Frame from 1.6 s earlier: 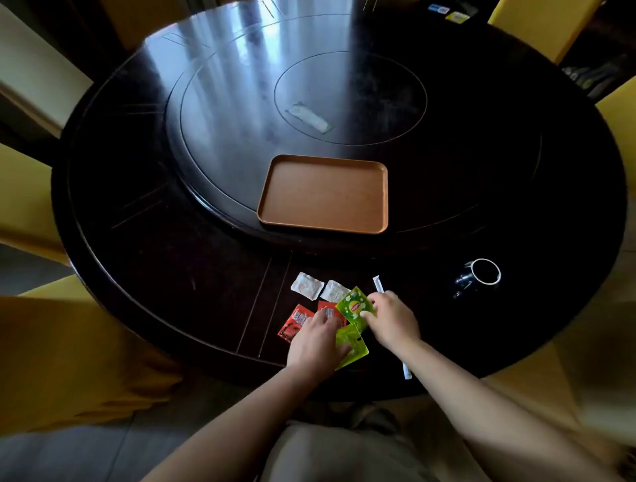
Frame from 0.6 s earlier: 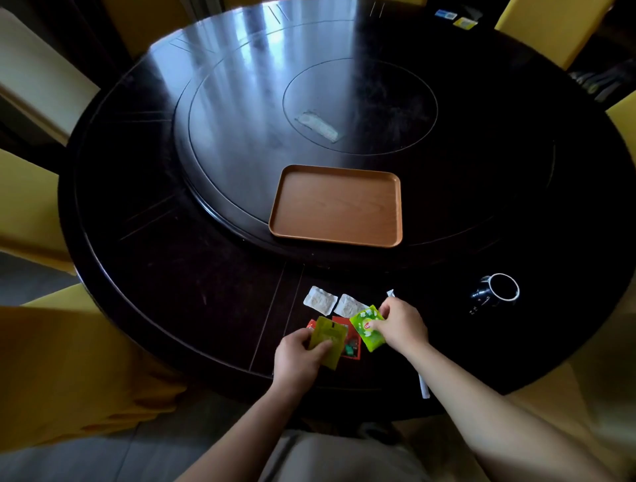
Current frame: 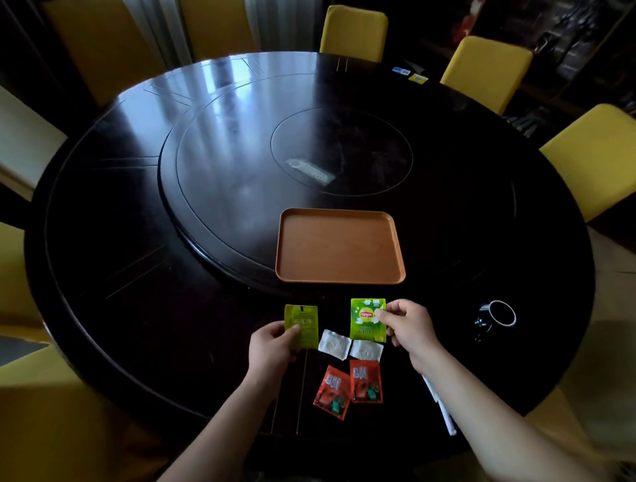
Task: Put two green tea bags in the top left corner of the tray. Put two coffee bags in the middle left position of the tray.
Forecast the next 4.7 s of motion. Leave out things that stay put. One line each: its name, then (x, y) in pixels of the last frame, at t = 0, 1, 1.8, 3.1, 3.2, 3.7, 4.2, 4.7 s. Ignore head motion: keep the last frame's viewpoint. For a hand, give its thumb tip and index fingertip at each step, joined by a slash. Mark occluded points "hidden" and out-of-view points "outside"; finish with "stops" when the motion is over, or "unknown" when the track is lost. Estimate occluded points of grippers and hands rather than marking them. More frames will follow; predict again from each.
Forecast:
green tea bag: (301, 326) (315, 234) (308, 232) (301, 224) stops
green tea bag: (368, 319) (354, 239) (346, 233) (326, 223) stops
left hand: (297, 327)/(304, 328) (328, 245)/(313, 234) (312, 250)/(308, 237) (303, 232)/(305, 227) (303, 231)/(305, 227) (306, 243)/(309, 233) (338, 384)/(331, 366) (338, 397)/(324, 373)
right hand: (378, 314)/(382, 319) (360, 232)/(363, 231) (349, 243)/(352, 231) (326, 231)/(327, 219) (326, 231)/(326, 220) (341, 235)/(343, 228) (371, 360)/(370, 350) (368, 400)/(362, 360)

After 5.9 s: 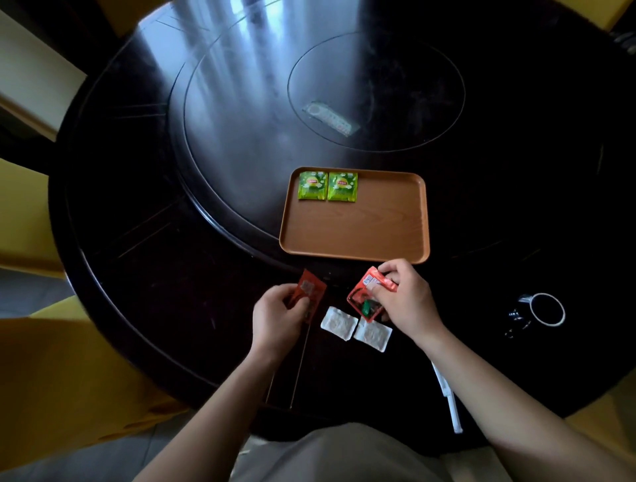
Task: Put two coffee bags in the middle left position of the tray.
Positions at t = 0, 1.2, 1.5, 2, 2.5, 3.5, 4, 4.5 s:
red coffee bag: (307, 294) (313, 220) (310, 219) (317, 221) (315, 213) (307, 216) stops
red coffee bag: (371, 293) (365, 231) (358, 229) (361, 225) (371, 228) (346, 220) (342, 216) (338, 216)
left hand: (305, 293)/(307, 288) (314, 241)/(318, 230) (319, 235)/(315, 225) (321, 234)/(315, 220) (318, 231)/(319, 218) (313, 237)/(316, 227) (311, 238)/(315, 226) (311, 235)/(314, 222)
right hand: (371, 280)/(380, 269) (369, 244)/(370, 225) (351, 239)/(365, 227) (368, 233)/(369, 216) (369, 239)/(381, 226) (346, 231)/(352, 216) (337, 226)/(347, 213) (334, 225)/(345, 212)

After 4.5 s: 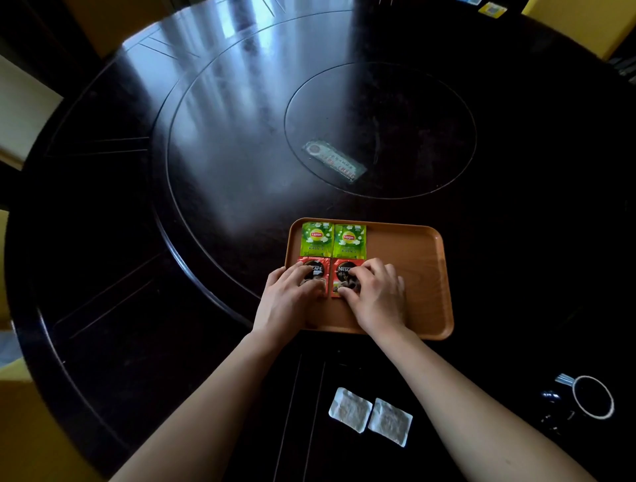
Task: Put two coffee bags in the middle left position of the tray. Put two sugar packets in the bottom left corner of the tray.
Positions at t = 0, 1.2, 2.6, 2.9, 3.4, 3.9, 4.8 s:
white and brown sugar packet: (351, 409) (355, 412) (290, 373) (279, 368) (283, 352) (342, 333) (395, 317)
white and brown sugar packet: (391, 421) (384, 419) (347, 311) (330, 325) (317, 316) (310, 313) (310, 313)
left hand: (316, 303)/(319, 287) (351, 421)/(347, 392) (286, 374)/(288, 368) (275, 367)/(278, 363) (280, 353)/(281, 347) (337, 331)/(337, 327) (266, 297)/(265, 275)
right hand: (341, 290)/(353, 273) (388, 425)/(389, 404) (350, 316)/(350, 310) (347, 334)/(350, 324) (324, 317)/(333, 317) (353, 333)/(352, 326) (403, 309)/(398, 303)

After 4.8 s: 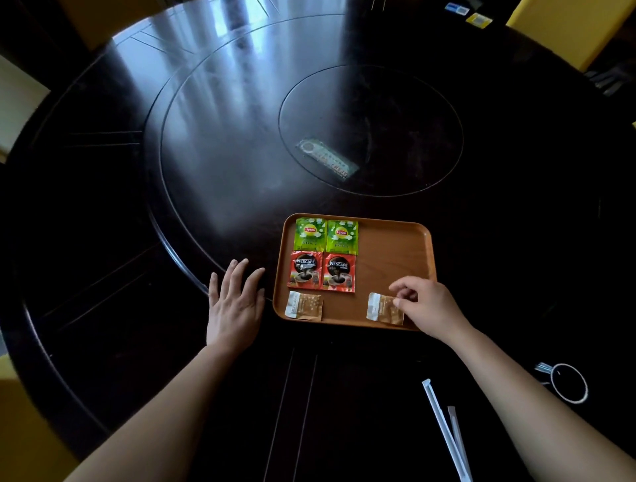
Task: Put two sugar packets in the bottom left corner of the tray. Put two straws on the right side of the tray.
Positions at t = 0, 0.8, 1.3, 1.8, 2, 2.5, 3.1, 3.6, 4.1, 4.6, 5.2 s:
white and brown sugar packet: (386, 309) (345, 309) stops
paper-wrapped straw: (445, 430) (445, 430) (445, 430) (445, 430) (445, 430) (445, 430) (440, 442) (439, 443) (424, 431) (366, 366) (388, 278)
paper-wrapped straw: (460, 445) (460, 445) (460, 445) (460, 445) (460, 445) (472, 475) (482, 467) (482, 464) (493, 433) (432, 365) (411, 275)
left hand: (259, 290)/(259, 269) (259, 290)/(258, 269) (262, 290)/(259, 269) (262, 290)/(259, 269) (253, 288)/(249, 271) (431, 417)/(413, 425) (422, 403)/(419, 405) (422, 416)/(426, 423) (414, 399)/(418, 397) (364, 338)/(360, 335) (384, 259)/(383, 258)
right hand: (394, 301)/(389, 295) (349, 310)/(358, 306) (344, 311)/(354, 305) (367, 311)/(374, 309) (429, 348)/(433, 352) outside outside outside (489, 445)/(493, 449) (429, 374)/(431, 362) (411, 282)/(412, 281)

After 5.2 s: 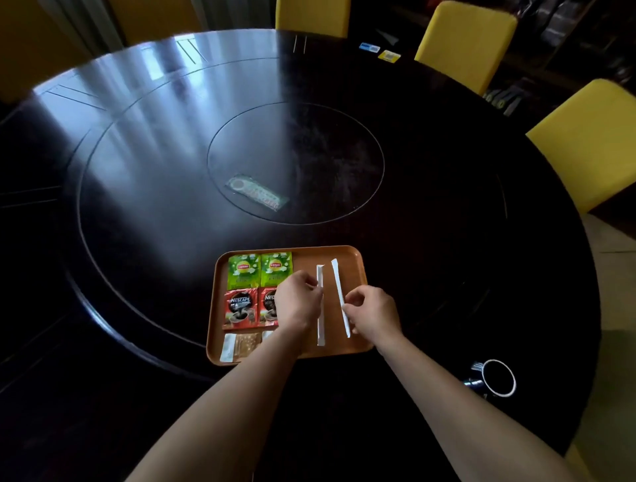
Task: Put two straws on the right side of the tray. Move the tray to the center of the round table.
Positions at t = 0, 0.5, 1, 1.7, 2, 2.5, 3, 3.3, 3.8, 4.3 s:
left hand: (317, 286)/(317, 285) (328, 316)/(323, 297) (324, 315)/(318, 284) (324, 317)/(314, 285) (318, 306)/(309, 284) (218, 306)/(209, 304) (218, 317)/(222, 317) (216, 308)/(218, 305) (222, 259)/(225, 260) (232, 214)/(234, 216)
right hand: (345, 304)/(346, 304) (338, 307)/(342, 296) (333, 305)/(339, 289) (332, 302)/(337, 285) (345, 297)/(351, 284) (368, 306)/(376, 302) (366, 303)/(372, 310) (368, 294)/(373, 301) (362, 247)/(366, 254) (355, 209)/(359, 215)

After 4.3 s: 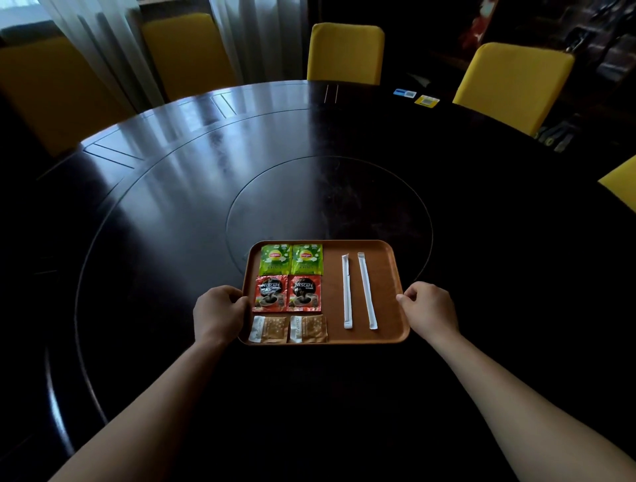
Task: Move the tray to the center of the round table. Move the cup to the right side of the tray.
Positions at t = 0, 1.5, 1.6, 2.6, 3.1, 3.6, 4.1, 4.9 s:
left hand: (247, 298)/(249, 300) (267, 293)/(249, 270) (267, 288)/(250, 266) (267, 252)/(247, 238) (309, 305)/(287, 283) (318, 312)/(296, 284) (430, 442)/(421, 391) (430, 440)/(420, 388)
right hand: (400, 292)/(405, 301) (366, 292)/(388, 272) (365, 287)/(387, 268) (356, 250)/(379, 231) (358, 250)/(381, 231) (397, 277)/(407, 263) outside outside

